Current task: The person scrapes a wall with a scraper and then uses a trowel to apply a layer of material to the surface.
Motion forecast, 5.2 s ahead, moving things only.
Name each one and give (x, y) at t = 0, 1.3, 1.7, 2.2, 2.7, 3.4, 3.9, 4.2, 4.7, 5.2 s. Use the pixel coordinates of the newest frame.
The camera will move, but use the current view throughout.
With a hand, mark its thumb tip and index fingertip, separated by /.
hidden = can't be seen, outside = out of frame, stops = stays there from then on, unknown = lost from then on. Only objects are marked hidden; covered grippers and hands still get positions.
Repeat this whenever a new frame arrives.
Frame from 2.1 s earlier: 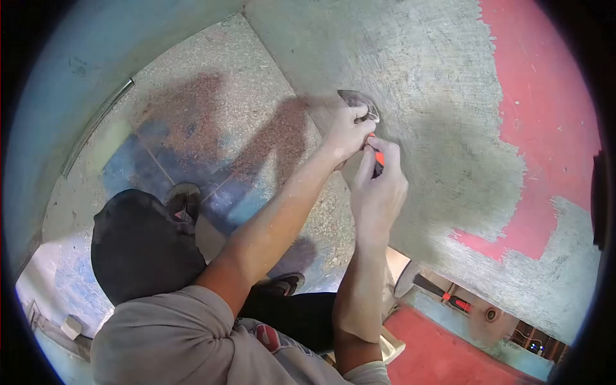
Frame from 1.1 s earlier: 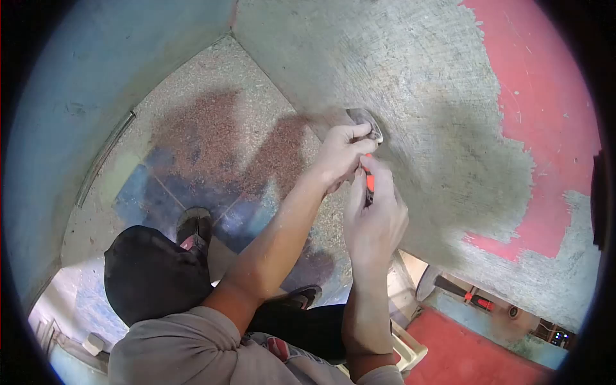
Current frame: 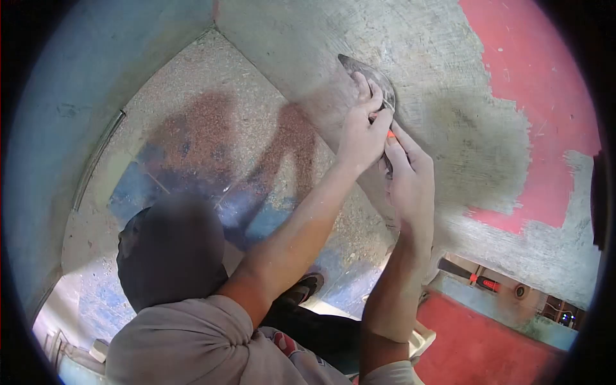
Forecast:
pointed trowel with orange and black handle: (385, 108) (380, 104) (365, 85) (378, 68) (360, 49) (350, 44) (343, 61) (353, 65) (339, 70) (324, 79)
left hand: (397, 122)/(389, 97) (382, 108)/(389, 98) (363, 92)/(374, 94) (368, 55)/(385, 64) (352, 52)/(366, 47) (343, 54)/(365, 52) (330, 65)/(354, 59) (340, 74)/(362, 69) (324, 73)/(348, 74) (314, 83)/(334, 80)
right hand: (401, 150)/(394, 133) (380, 138)/(384, 124) (370, 113)/(365, 110) (377, 77)/(390, 61) (359, 28)/(360, 39) (325, 34)/(334, 36) (318, 55)/(329, 51) (326, 68)/(334, 64) (308, 67)/(317, 66) (300, 94)/(306, 89)

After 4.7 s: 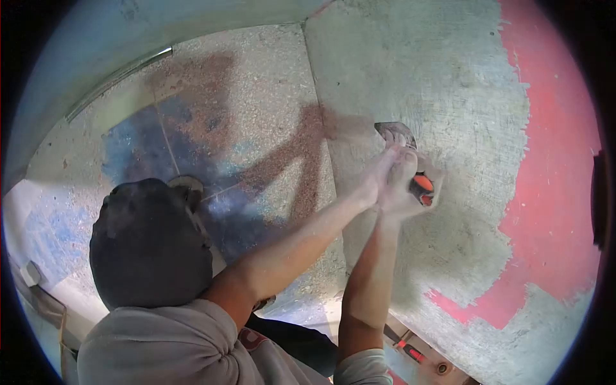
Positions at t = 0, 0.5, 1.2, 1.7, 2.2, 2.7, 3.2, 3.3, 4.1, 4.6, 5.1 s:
pointed trowel with orange and black handle: (407, 154) (390, 151) (384, 131) (380, 123) (370, 120) (360, 127) (367, 137) (379, 148) (391, 169) (391, 183) (379, 181)
left hand: (388, 143)/(403, 152) (375, 145)/(390, 151) (376, 124)/(392, 138) (375, 121)/(396, 140) (361, 118)/(379, 129) (368, 137)/(375, 139) (359, 129)/(374, 142) (358, 121)/(373, 134) (375, 158)/(392, 167) (381, 175)/(391, 172) (374, 188)/(388, 186)
right hand: (397, 147)/(403, 149) (371, 158)/(378, 156) (385, 133)/(387, 139) (390, 124)/(390, 130) (378, 118)/(379, 125) (362, 129)/(365, 136) (368, 147)/(373, 150) (374, 144)/(378, 145) (390, 171)/(392, 170) (392, 188)/(394, 187) (381, 182)/(384, 184)

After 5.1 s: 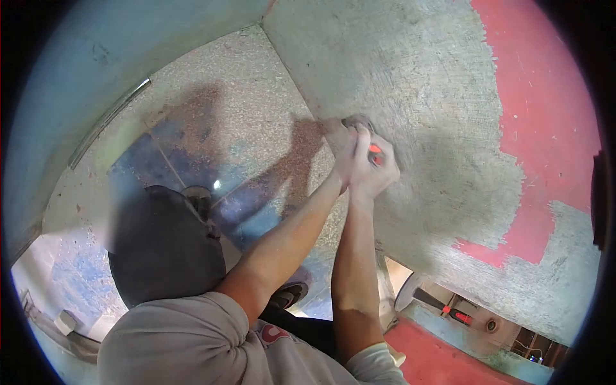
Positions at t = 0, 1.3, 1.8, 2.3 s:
pointed trowel with orange and black handle: (367, 137) (376, 140) (374, 178) (363, 188)
left hand: (365, 145)/(380, 142) (362, 138)/(372, 137) (366, 177)/(367, 161) (359, 191)/(363, 169)
right hand: (368, 136)/(371, 137) (358, 137)/(372, 139) (364, 208)/(370, 200) (363, 197)/(367, 181)

